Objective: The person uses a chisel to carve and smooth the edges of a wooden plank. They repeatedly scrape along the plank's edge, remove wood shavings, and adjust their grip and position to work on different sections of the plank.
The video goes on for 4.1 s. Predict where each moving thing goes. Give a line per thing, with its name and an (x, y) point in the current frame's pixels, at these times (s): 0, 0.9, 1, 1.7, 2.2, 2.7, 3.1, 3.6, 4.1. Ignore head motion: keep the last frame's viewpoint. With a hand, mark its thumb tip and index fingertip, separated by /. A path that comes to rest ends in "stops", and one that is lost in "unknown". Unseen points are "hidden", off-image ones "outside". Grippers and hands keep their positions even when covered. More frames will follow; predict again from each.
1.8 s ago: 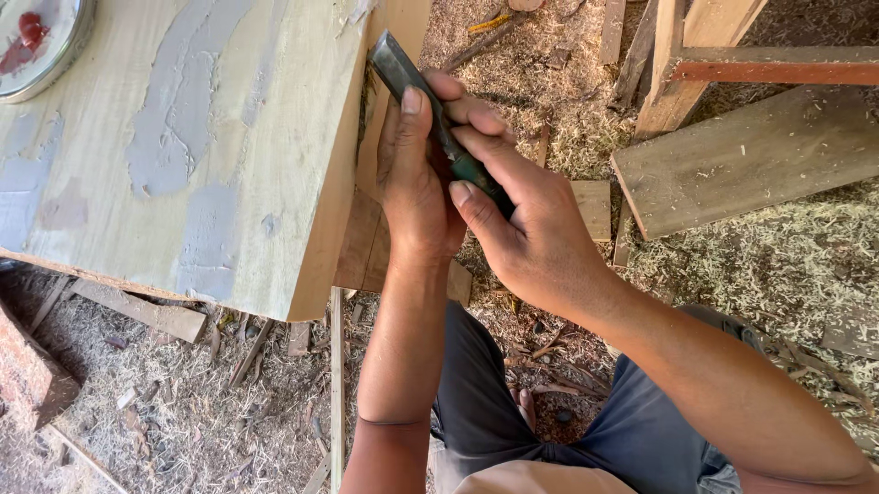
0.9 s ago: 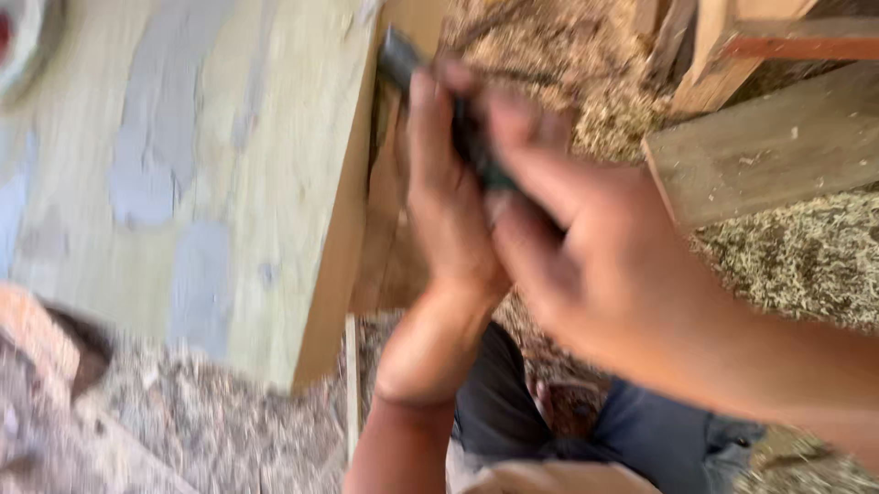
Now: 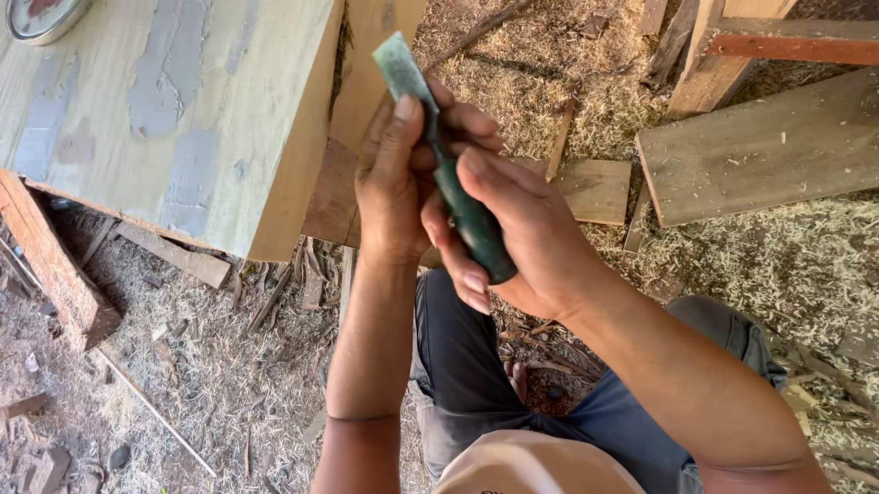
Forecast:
chisel with green handle: (445, 165) (424, 170) (421, 172) (399, 144) (414, 122) (415, 138) (430, 105) (420, 140) (579, 168)
left hand: (402, 105)/(444, 102) (394, 109)/(426, 102) (389, 107)/(425, 102) (378, 74)/(409, 72) (382, 68)/(419, 41) (389, 71)/(417, 54) (407, 67)/(427, 47) (389, 86)/(416, 65) (515, 263)/(522, 223)
right hand: (479, 154)/(450, 201) (450, 136)/(423, 188) (444, 139)/(419, 181) (421, 111)/(400, 136) (425, 112)/(386, 102) (433, 120)/(419, 133) (447, 119)/(412, 86) (439, 125)/(425, 164) (580, 172)/(557, 176)

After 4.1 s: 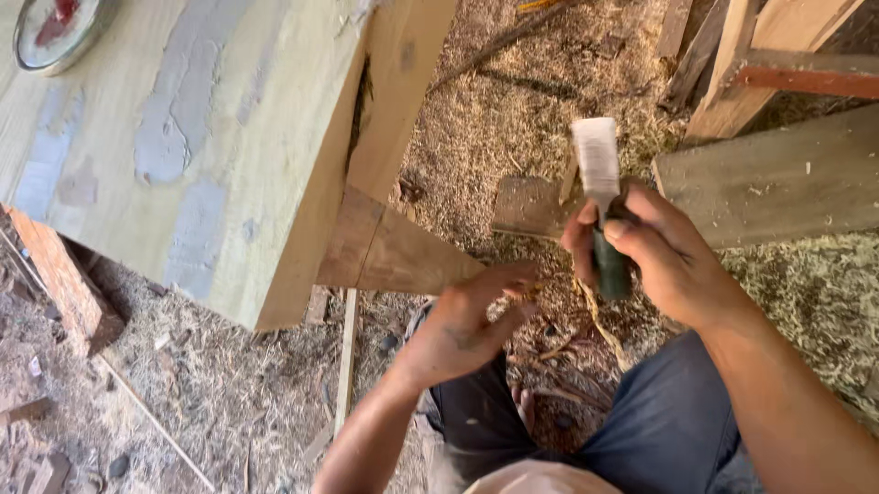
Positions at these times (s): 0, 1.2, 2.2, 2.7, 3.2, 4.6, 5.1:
chisel with green handle: (604, 213) (631, 189) (629, 230) (515, 217) (387, 202) (401, 216) (421, 224)
left hand: (532, 305)/(540, 263) (385, 87)/(388, 60) (509, 286)/(519, 276) (162, 288)/(182, 263) (118, 308)/(126, 260) unknown
right hand: (606, 218)/(579, 218) (629, 137)/(622, 159) (642, 188)/(621, 194) (471, 142)/(449, 132) (354, 185)/(349, 197) (399, 169)/(380, 196) (419, 169)/(405, 197)

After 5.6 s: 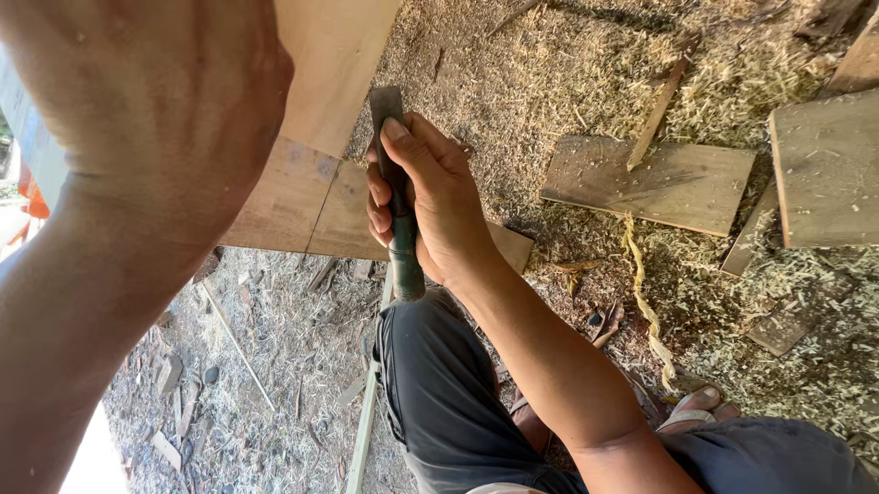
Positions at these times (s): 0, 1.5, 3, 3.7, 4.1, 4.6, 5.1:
chisel with green handle: (397, 192) outside outside outside outside (449, 5) (458, 18)
left hand: (170, 45)/(191, 70) (209, 237)/(225, 248) (236, 223)/(244, 248) (232, 230)/(239, 251) (233, 234)/(241, 260) (234, 241)/(240, 263) (244, 247)/(248, 261)
right hand: (392, 127)/(381, 160) outside outside outside outside outside outside

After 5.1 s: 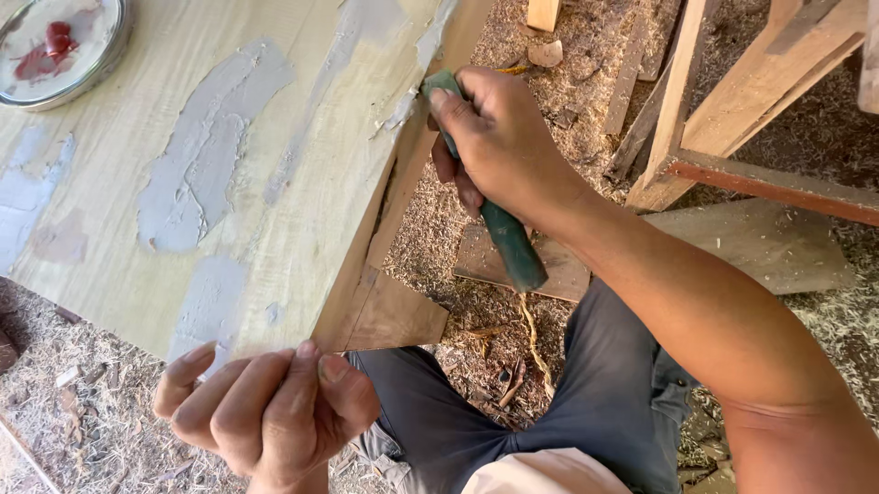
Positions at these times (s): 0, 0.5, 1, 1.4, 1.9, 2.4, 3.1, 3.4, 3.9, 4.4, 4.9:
chisel with green handle: (483, 185) (470, 99) (495, 202) (485, 212) (451, 234) (484, 218) (507, 292) (520, 214) (462, 72) (448, 58) (456, 58)
left hand: (320, 352)/(318, 364) (308, 339)/(305, 353) (308, 340)/(302, 355) (307, 346)/(302, 362) (321, 355)/(316, 359) (307, 346)/(307, 358) (289, 341)/(292, 350) (302, 313)/(291, 341) (306, 312)/(310, 341) (338, 364)/(330, 371) (356, 367)/(350, 377)
right hand: (438, 99)/(438, 129) (450, 96)/(445, 93) (442, 119)/(435, 150) (426, 134)/(430, 162) (420, 139)/(419, 170) (443, 168)/(436, 179) (473, 220)/(478, 256) (483, 198)/(503, 233) (458, 84)/(455, 55) (451, 67)/(453, 50) (449, 67)/(453, 55)

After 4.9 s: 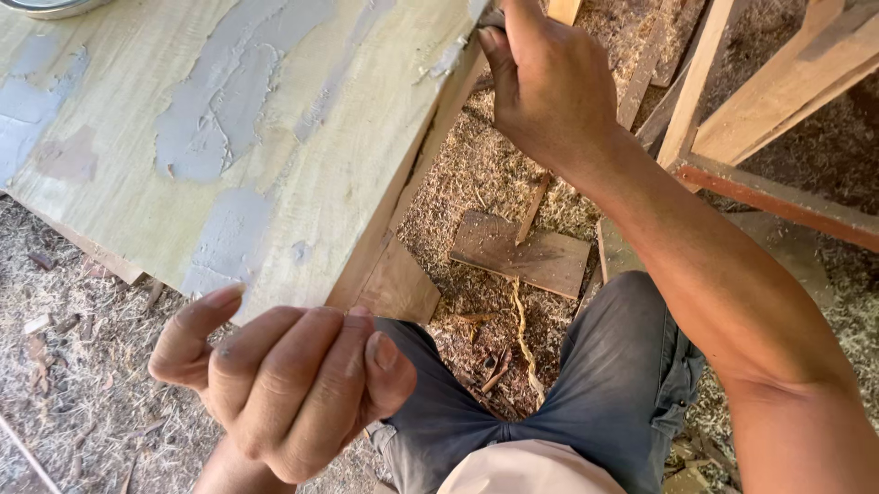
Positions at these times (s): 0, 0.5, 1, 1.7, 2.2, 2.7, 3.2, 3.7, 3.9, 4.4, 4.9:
chisel with green handle: (496, 23) (513, 34) (545, 81) (487, 32) (616, 151) (561, 71) (551, 85) (535, 125) (542, 251) (525, 308) (542, 316)
left hand: (376, 318)/(367, 329) (364, 317)/(357, 322) (364, 317)/(359, 323) (365, 307)/(354, 314) (337, 312)/(333, 325) (340, 304)/(337, 316) (355, 308)/(351, 318) (320, 284)/(318, 305) (306, 293)/(298, 310) (227, 318)/(218, 330) (267, 393)/(248, 380)
right hand: (487, 32)/(492, 20) (492, 35)/(493, 39) (487, 40)/(498, 10) (468, 63)/(489, 70) (566, 108)/(558, 130) (491, 46)/(511, 49) (500, 49)/(500, 53) (506, 86)/(506, 110) (541, 178)/(540, 226) (506, 260)/(512, 269) (538, 270)/(533, 272)

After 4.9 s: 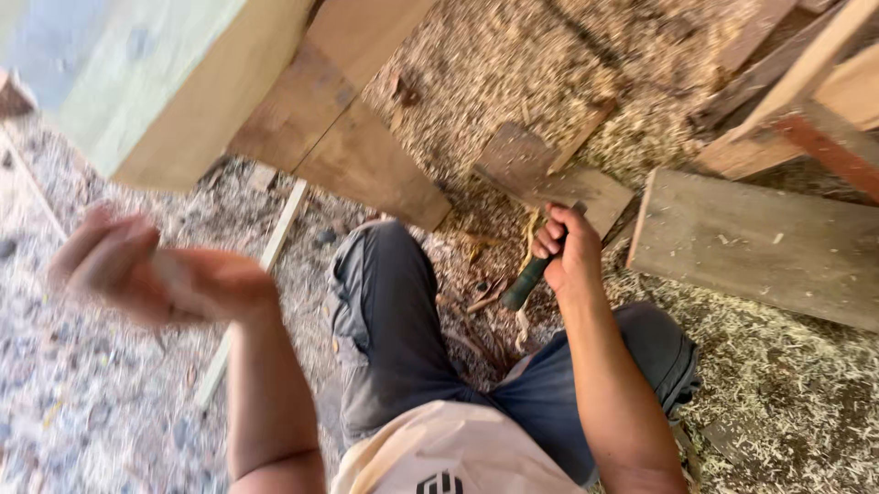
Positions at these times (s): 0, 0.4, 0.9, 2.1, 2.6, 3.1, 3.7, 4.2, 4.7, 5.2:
chisel with green handle: (545, 257) (526, 256) (528, 262) (552, 264) (577, 254) (566, 278) (618, 268) (773, 244) (698, 286) (601, 224)
left hand: (180, 238)/(164, 219) (360, 175)/(258, 117) (374, 150)/(276, 106) (421, 143)/(338, 84) (446, 151)/(363, 75) (443, 165)/(363, 77) (437, 165)/(350, 80) (443, 162)/(358, 76) (447, 155)/(363, 74) (384, 156)/(306, 93)
right hand: (558, 207)/(552, 208) (539, 209)/(536, 215) (549, 208)/(548, 223) (560, 214)/(560, 217) (587, 199)/(586, 213) (596, 219)/(573, 244) (654, 221)/(635, 227) (739, 212)/(749, 217) (648, 239)/(655, 247) (577, 230)/(596, 236)

